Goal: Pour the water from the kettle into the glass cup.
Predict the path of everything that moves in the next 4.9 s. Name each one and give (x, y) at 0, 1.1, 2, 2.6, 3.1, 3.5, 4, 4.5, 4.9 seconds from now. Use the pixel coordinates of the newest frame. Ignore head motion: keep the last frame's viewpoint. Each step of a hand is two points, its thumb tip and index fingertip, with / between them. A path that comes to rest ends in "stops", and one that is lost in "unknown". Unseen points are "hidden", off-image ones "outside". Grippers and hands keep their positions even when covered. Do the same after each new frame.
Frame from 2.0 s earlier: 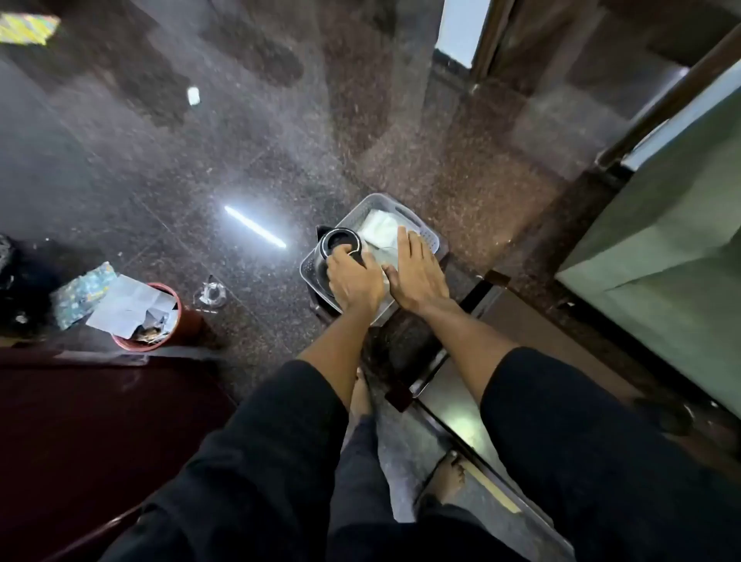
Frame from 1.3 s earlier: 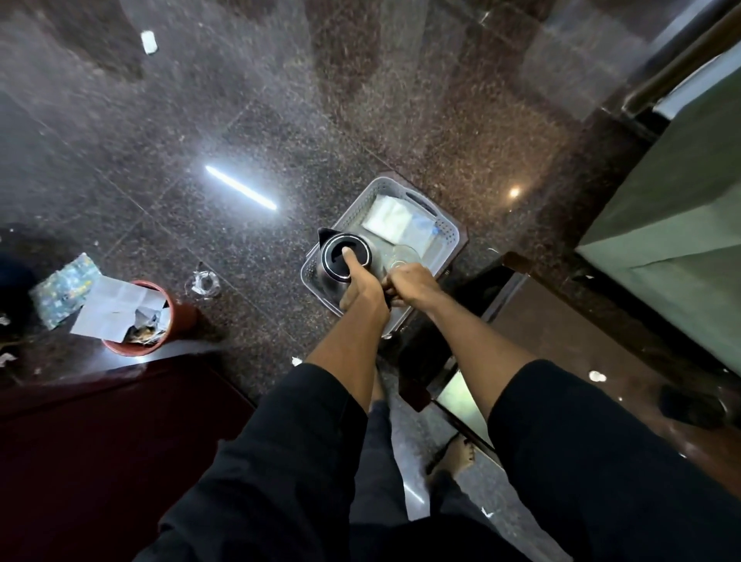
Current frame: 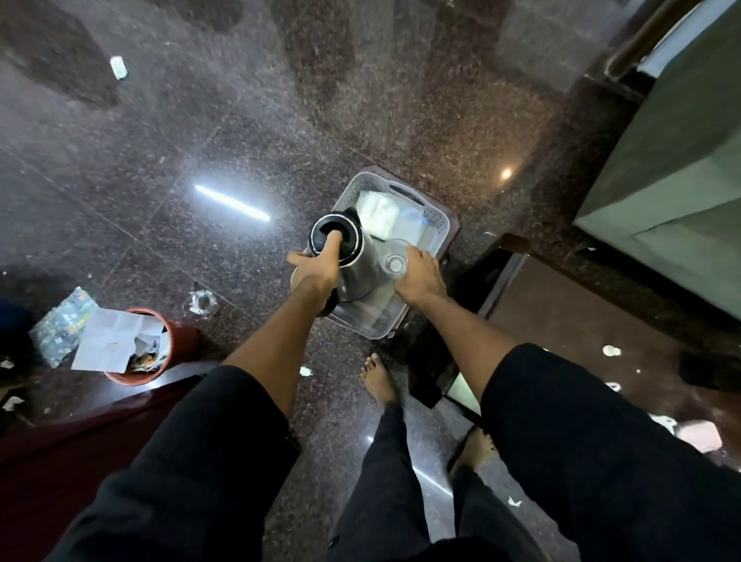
steel kettle with black lid and handle: (345, 255) (347, 252) (324, 255) (317, 278) (317, 282) stops
clear glass cup: (395, 258) (399, 264) (385, 254) (381, 256) stops
left hand: (338, 230)/(312, 258) (341, 243)/(323, 273) (325, 241)/(281, 272) (343, 259)/(288, 273) (352, 256)/(294, 264) (361, 253)/(298, 253) (366, 245)/(308, 252) (370, 246)/(312, 250) (370, 244)/(312, 246)
right hand: (399, 282)/(406, 257) (391, 286)/(402, 245) (373, 280)/(392, 243) (370, 282)/(384, 242) (371, 286)/(380, 248) (367, 286)/(376, 248) stops

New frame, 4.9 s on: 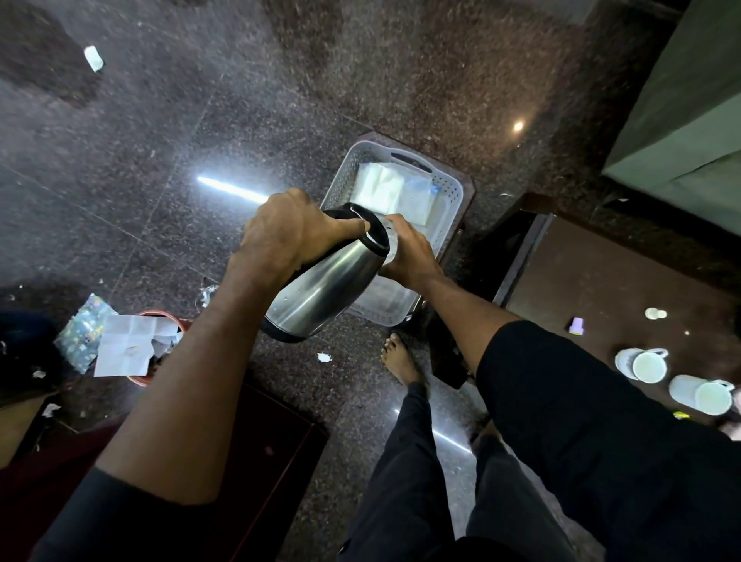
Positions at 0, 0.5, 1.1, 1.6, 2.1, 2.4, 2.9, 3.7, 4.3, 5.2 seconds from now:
steel kettle with black lid and handle: (322, 276) (320, 278) (319, 281) (318, 281) (320, 280) (322, 280) (321, 279) (318, 272) (345, 238) (357, 249)
clear glass cup: (389, 240) (388, 239) (386, 241) (386, 241) (386, 238) (387, 238) (388, 237) (389, 229) (411, 211) (413, 231)
left hand: (373, 225)/(308, 234) (369, 224)/(305, 232) (368, 228)/(306, 232) (367, 226)/(303, 225) (370, 225)/(304, 228) (371, 224)/(307, 225) (368, 224)/(304, 224) (346, 200)/(294, 253) (270, 197)/(306, 266) (317, 274)/(356, 291)
right hand: (371, 271)/(382, 224) (373, 269)/(383, 224) (368, 271)/(382, 223) (367, 271)/(381, 224) (367, 270)/(380, 222) (366, 268)/(380, 222) (364, 268)/(382, 223) (362, 250)/(384, 217) (380, 231)/(412, 197) (393, 252)/(424, 213)

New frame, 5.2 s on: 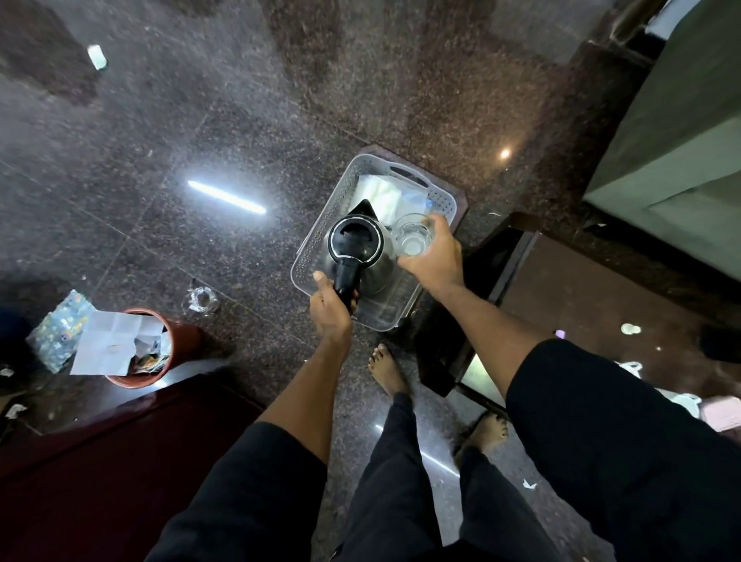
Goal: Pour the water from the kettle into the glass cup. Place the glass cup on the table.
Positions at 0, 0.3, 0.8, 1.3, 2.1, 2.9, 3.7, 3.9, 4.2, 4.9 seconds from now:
steel kettle with black lid and handle: (358, 251) (359, 251) (370, 238) (370, 239) (372, 249) stops
clear glass cup: (412, 236) (416, 245) (426, 245) (429, 247) (700, 370) outside (698, 334) (690, 332) (688, 331) (687, 327)
clear tissue pack with blue zip: (390, 198) (390, 198) (398, 194) (404, 195) (412, 195) stops
left hand: (318, 273)/(354, 291) (335, 298)/(342, 301) (358, 296)/(379, 297) (331, 272)/(326, 270) (698, 433)/(724, 353) outside (715, 360)/(714, 323) (699, 357)/(704, 321) (693, 355)/(703, 321) (704, 366)/(714, 305)
right hand: (393, 256)/(422, 220) (396, 268)/(423, 232) (411, 268)/(436, 234) (417, 275)/(443, 238) (709, 412)/outside outside (733, 369)/(732, 361) (735, 368)/(733, 358) (731, 366)/(729, 356) outside

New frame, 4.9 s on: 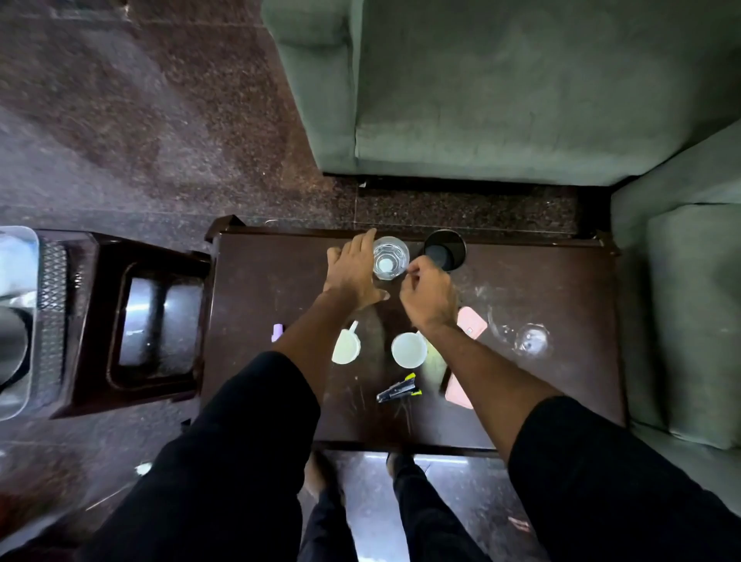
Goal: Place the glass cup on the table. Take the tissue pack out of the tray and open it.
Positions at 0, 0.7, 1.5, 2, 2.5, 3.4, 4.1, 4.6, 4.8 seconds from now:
clear tissue pack with blue zip: (14, 267) (14, 267) (14, 267) (1, 269) outside outside outside (95, 279) (142, 284)
left hand: (389, 297)/(367, 231) (215, 331)/(217, 296) outside outside outside outside outside outside (1, 256)/outside
right hand: (410, 277)/(410, 273) (238, 313)/(243, 302) outside (6, 279)/(14, 258) outside outside outside (106, 233)/(120, 220) (168, 230)/(163, 228)

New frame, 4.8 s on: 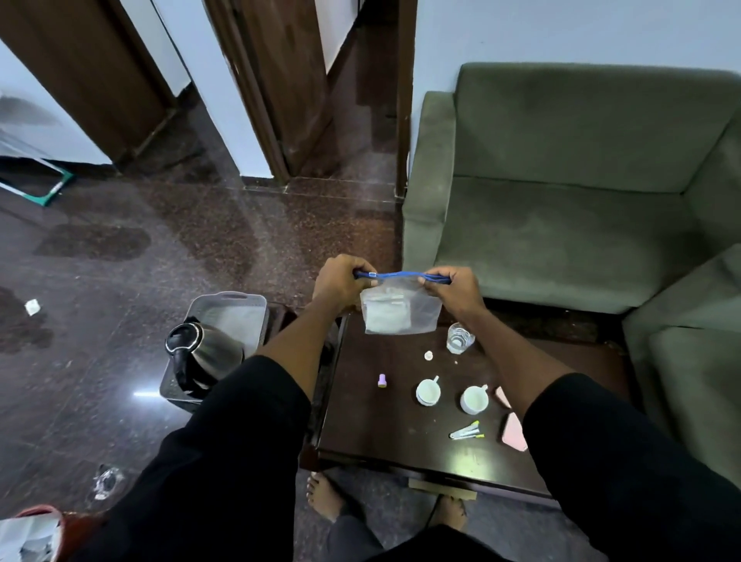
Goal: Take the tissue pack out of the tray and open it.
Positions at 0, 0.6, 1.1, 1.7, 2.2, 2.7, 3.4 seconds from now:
clear tissue pack with blue zip: (401, 304) (421, 324) (408, 315) (380, 302) (381, 308) (408, 326) (422, 318)
left hand: (375, 286)/(374, 281) (411, 296)/(420, 286) (401, 285)/(407, 285) (367, 269)/(376, 269) (370, 273)/(377, 276) (408, 283)/(388, 255) (404, 305)/(407, 302)
right hand: (419, 285)/(422, 283) (425, 296)/(429, 297) (416, 289)/(416, 287) (418, 306)/(421, 305) (411, 294)/(420, 313) (421, 311)/(432, 322) (458, 312)/(457, 299)

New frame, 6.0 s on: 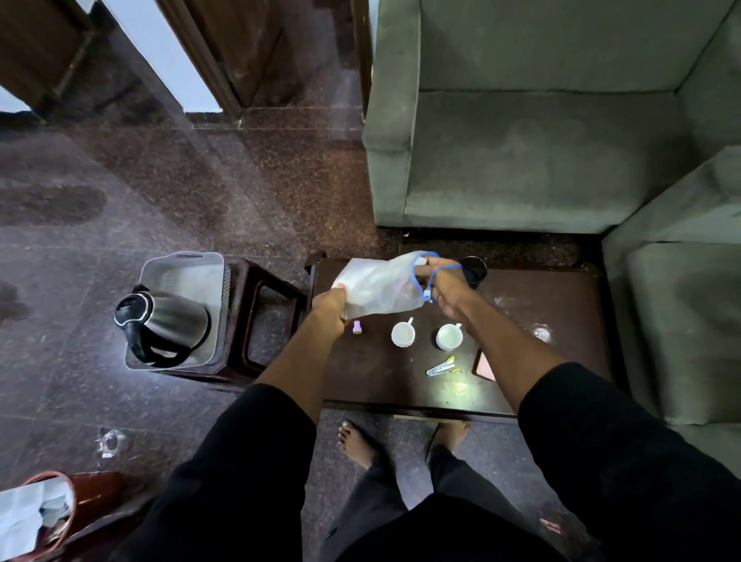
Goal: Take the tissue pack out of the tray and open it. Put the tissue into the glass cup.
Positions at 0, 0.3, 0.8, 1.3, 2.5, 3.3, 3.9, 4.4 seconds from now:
clear tissue pack with blue zip: (382, 285) (386, 281) (387, 275) (376, 275) (376, 316) (444, 308) (446, 301) (444, 300)
white tissue: hidden (424, 262) (413, 273) (434, 277) (395, 276) (494, 271) (468, 269) (467, 271)
left hand: (347, 287)/(345, 294) (346, 294)/(340, 294) (346, 300)/(350, 297) (337, 283)/(345, 270) (357, 309)/(350, 312) (427, 280)/(429, 278) stops
right hand: (409, 278)/(406, 272) (429, 271)/(430, 271) (415, 280)/(416, 282) (453, 272)/(446, 271) (405, 287)/(403, 291) (507, 279)/(502, 271) (484, 271)/(476, 264) (481, 273)/(470, 264)

